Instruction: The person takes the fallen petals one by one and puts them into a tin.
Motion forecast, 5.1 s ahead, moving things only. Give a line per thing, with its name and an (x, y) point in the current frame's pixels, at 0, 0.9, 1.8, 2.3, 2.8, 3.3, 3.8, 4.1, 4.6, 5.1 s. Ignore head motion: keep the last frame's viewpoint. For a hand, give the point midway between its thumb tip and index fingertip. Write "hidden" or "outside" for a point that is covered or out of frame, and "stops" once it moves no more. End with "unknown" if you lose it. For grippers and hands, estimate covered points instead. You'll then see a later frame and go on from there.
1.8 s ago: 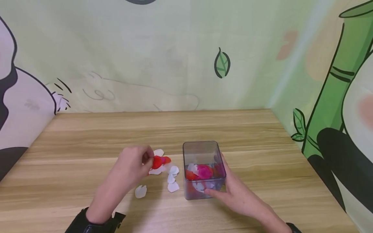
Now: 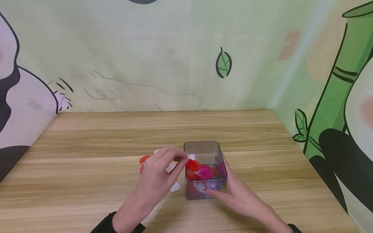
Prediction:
white petal: (141, 192) (141, 192) (145, 190) (154, 176) (167, 157) (179, 154) (194, 165) (198, 186) stops
left hand: (185, 156) (158, 170) (144, 179) (153, 169) (164, 154) (174, 152) (189, 159) (186, 156) (177, 176) (176, 185)

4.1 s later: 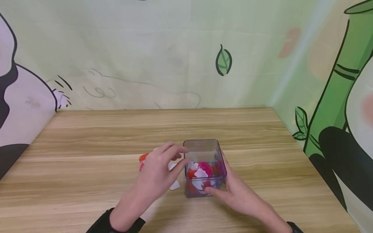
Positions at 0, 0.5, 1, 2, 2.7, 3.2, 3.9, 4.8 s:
white petal: (175, 186) (175, 186) (176, 185) (173, 179) (181, 152) (193, 156) (204, 171) (204, 171)
left hand: (185, 155) (176, 175) (176, 183) (171, 173) (178, 151) (189, 157) (175, 153) (173, 175)

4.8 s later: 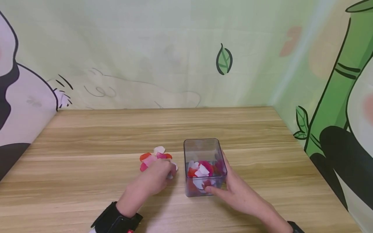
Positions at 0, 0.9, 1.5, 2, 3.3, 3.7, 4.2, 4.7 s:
small clump of white petals: (174, 171) (172, 169) (172, 160) (178, 146) (194, 171) stops
left hand: (173, 174) (168, 161) (167, 153) (169, 144) (174, 164) (172, 172) (169, 173) (166, 172)

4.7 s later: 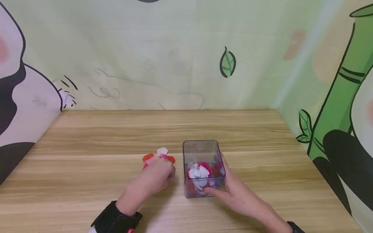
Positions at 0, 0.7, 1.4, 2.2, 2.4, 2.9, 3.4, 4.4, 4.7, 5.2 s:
translucent pale petal: (172, 178) (168, 154) (191, 152) (212, 173) stops
white petal: (163, 168) (163, 168) (163, 168) (163, 168) (163, 168) (163, 168) (162, 167) (164, 170) (169, 160) (180, 150)
left hand: (169, 173) (165, 155) (183, 152) (174, 151) (168, 150) (161, 161) (164, 164) (165, 163) (167, 153) (175, 144)

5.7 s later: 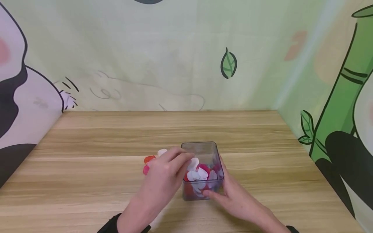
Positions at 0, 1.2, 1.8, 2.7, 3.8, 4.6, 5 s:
white petal: (194, 164) (193, 175) stops
pale pink petal: hidden hidden hidden hidden (160, 157) (161, 164) (170, 153)
deep pink petal: (146, 170) hidden hidden hidden (148, 176) (160, 186) (160, 186)
magenta petal: (165, 160) (165, 160) (165, 160) (165, 160) (166, 153) (168, 176) (168, 176)
left hand: (190, 157) (158, 162) (156, 165) (154, 167) (157, 154) (159, 159) (168, 149)

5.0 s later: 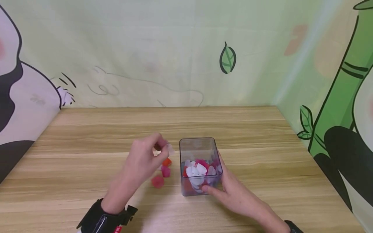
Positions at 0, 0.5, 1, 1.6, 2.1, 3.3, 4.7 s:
pale pink petal: (169, 150) (189, 159) (190, 172) stops
deep pink petal: (157, 181) (157, 181) (157, 181) (157, 181) (161, 183) (171, 152) (197, 175)
left hand: (167, 146) (182, 153) (180, 151) (165, 169) (162, 175) (167, 150) (171, 152)

